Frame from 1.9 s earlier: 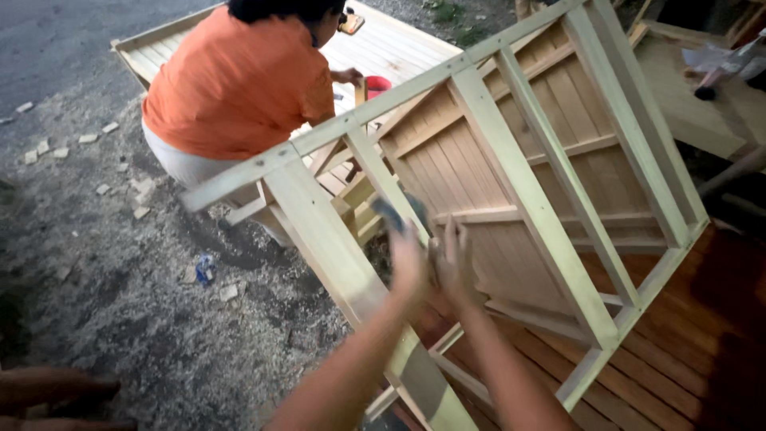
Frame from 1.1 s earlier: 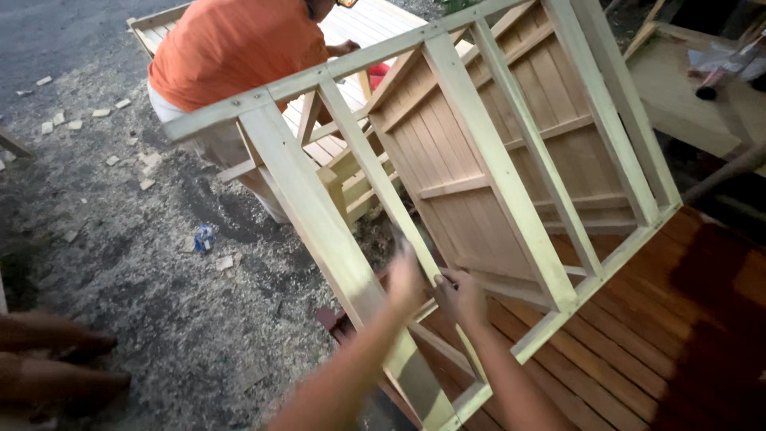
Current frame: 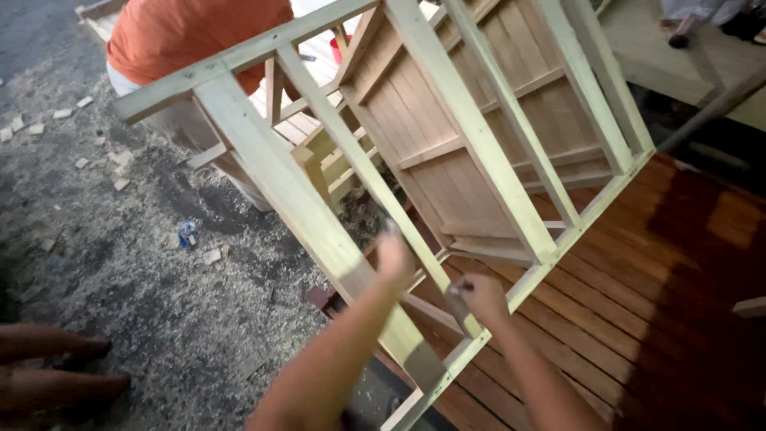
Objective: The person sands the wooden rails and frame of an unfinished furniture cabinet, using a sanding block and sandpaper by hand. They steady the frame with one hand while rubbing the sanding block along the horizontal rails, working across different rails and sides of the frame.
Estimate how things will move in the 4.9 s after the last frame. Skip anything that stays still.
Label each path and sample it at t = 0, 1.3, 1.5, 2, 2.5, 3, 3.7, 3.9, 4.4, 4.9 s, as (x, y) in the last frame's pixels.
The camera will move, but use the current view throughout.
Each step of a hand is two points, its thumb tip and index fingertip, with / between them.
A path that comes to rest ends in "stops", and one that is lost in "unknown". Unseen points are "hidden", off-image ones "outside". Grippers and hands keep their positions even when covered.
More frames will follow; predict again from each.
folded gray and yellow sandpaper: (391, 231) (417, 262) (383, 212) (398, 243) (346, 179) (228, 25) (245, 61) (227, 42) (268, 95) (367, 186)
left hand: (394, 224)/(410, 231) (418, 264)/(435, 276) (383, 218)/(398, 227) (397, 241)/(411, 249) (353, 179)/(363, 186) (237, 26)/(223, 11) (258, 80)/(253, 48) (250, 39)/(241, 14) (293, 97)/(295, 94) (377, 211)/(381, 206)
right hand: (453, 288)/(456, 285) (437, 269)/(441, 269) (440, 275)/(442, 269) (422, 257)/(419, 247) (408, 240)/(408, 237) (352, 175)/(360, 173) (327, 157)/(336, 159) (334, 162)/(342, 162) (371, 205)/(377, 207) (397, 271)/(424, 252)

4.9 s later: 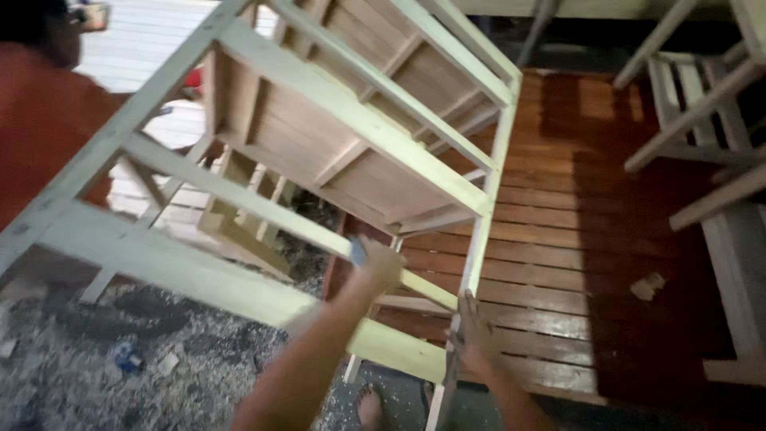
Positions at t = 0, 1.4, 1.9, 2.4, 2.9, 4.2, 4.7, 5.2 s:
folded gray and yellow sandpaper: (366, 253) (450, 302) (436, 297) (439, 292) (396, 274) (370, 276) (420, 302) (366, 277)
left hand: (394, 277)/(393, 267) (461, 313)/(456, 312) (465, 315)/(461, 315) (460, 329)/(467, 312) (401, 306)/(438, 301) (391, 304)/(394, 285) (438, 328)/(438, 319) (409, 308)/(395, 297)
right hand: (447, 329)/(465, 295) (462, 352)/(478, 309) (461, 349)/(477, 305) (463, 350)/(480, 305) (462, 359)/(475, 310) stops

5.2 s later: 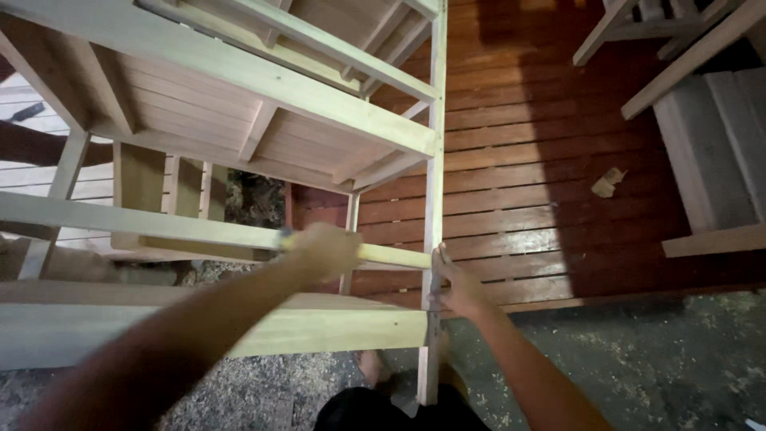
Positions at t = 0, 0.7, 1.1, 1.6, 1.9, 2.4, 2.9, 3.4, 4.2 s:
folded gray and yellow sandpaper: (306, 242) (261, 240) (385, 264) (369, 258) (331, 253) (353, 258) (316, 253) (180, 231) (70, 212)
left hand: (363, 264)/(346, 255) (296, 256)/(283, 256) (417, 280)/(415, 278) (407, 275)/(403, 274) (374, 269)/(373, 261) (392, 275)/(391, 258) (360, 269)/(356, 264) (242, 243)/(241, 243) (141, 212)/(137, 223)
right hand: (432, 299)/(438, 248) (427, 298)/(431, 249) (432, 306)/(434, 266) (432, 303)/(436, 267) (431, 306)/(439, 257) (430, 305)/(439, 253) (434, 305)/(438, 263) (430, 301)/(441, 252) (427, 298)/(433, 268)

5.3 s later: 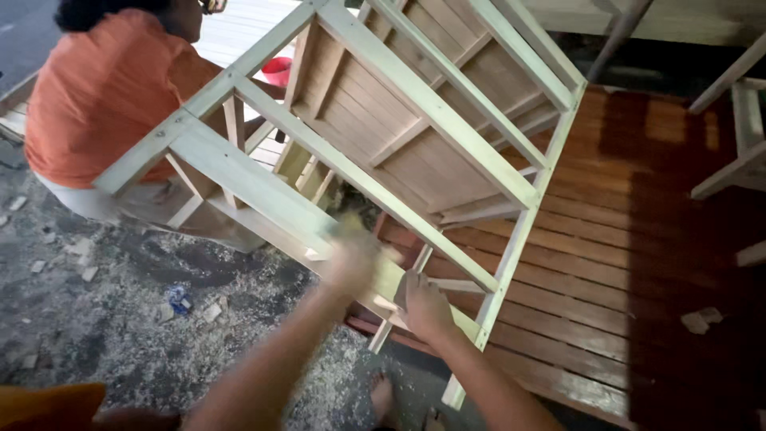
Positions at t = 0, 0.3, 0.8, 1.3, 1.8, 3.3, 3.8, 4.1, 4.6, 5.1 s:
folded gray and yellow sandpaper: (351, 236) (249, 169) (253, 171) (237, 171) (255, 161) (213, 131) (362, 264) (330, 234) (386, 280) (437, 322)
left hand: (380, 265)/(378, 238) (278, 189)/(274, 165) (264, 202)/(263, 166) (268, 210)/(271, 187) (265, 185)/(266, 182) (230, 178)/(229, 170) (375, 288)/(379, 283) (357, 256)/(355, 255) (399, 301)/(394, 300) (446, 339)/(440, 339)
right hand: (399, 309)/(412, 274) (410, 305)/(413, 281) (399, 309)/(408, 281) (400, 315)/(410, 282) (404, 312)/(416, 277) (406, 323)/(424, 285) (445, 370)/(472, 327) (462, 367)/(475, 329) (460, 379)/(478, 342) (461, 390)/(477, 350)

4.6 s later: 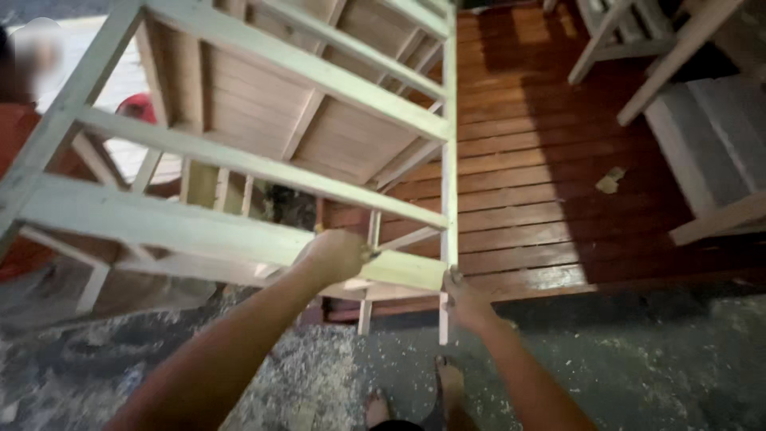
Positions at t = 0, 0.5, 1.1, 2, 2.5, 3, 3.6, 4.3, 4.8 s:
folded gray and yellow sandpaper: (345, 245) (406, 263) (428, 264) (274, 228) (438, 258) (403, 250) (395, 249) (419, 256) (369, 250)
left hand: (365, 258)/(360, 260) (419, 273)/(414, 276) (441, 270)/(436, 272) (308, 236)/(281, 247) (452, 274)/(445, 270) (419, 256)/(402, 260) (416, 255)/(397, 259) (432, 263)/(420, 265) (392, 253)/(379, 255)
right hand: (444, 302)/(446, 264) (449, 311)/(449, 272) (451, 319)/(453, 276) (452, 310)/(453, 277) (452, 316)/(456, 277) (452, 316)/(455, 274) (452, 316)/(454, 272) (452, 316)/(454, 272) (448, 312)/(448, 278)

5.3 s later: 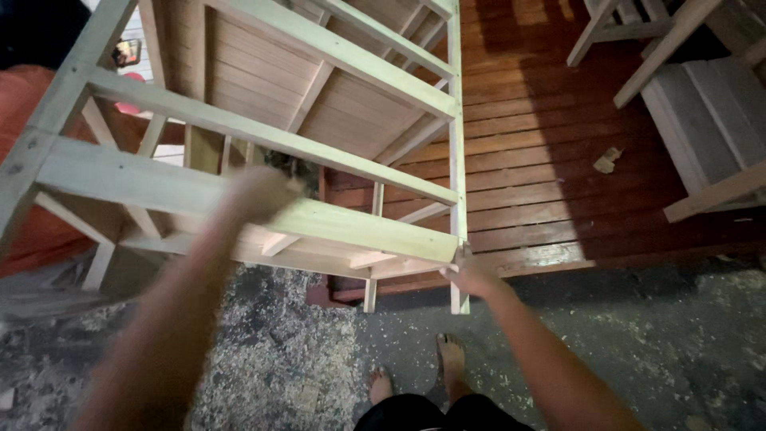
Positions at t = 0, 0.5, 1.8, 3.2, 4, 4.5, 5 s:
folded gray and yellow sandpaper: (273, 189) (359, 226) (206, 174) (158, 161) (214, 184) (276, 197) (148, 150)
left hand: (295, 196)/(286, 198) (376, 229)/(375, 226) (214, 198)/(212, 169) (171, 200)/(153, 178) (231, 215)/(225, 180) (282, 223)/(278, 189) (164, 173)/(149, 155)
right hand: (438, 268)/(452, 244) (432, 265)/(449, 246) (349, 238)/(356, 197) (310, 222)/(305, 178) (310, 218)/(303, 177) (316, 218)/(304, 179) (309, 216)/(302, 174)

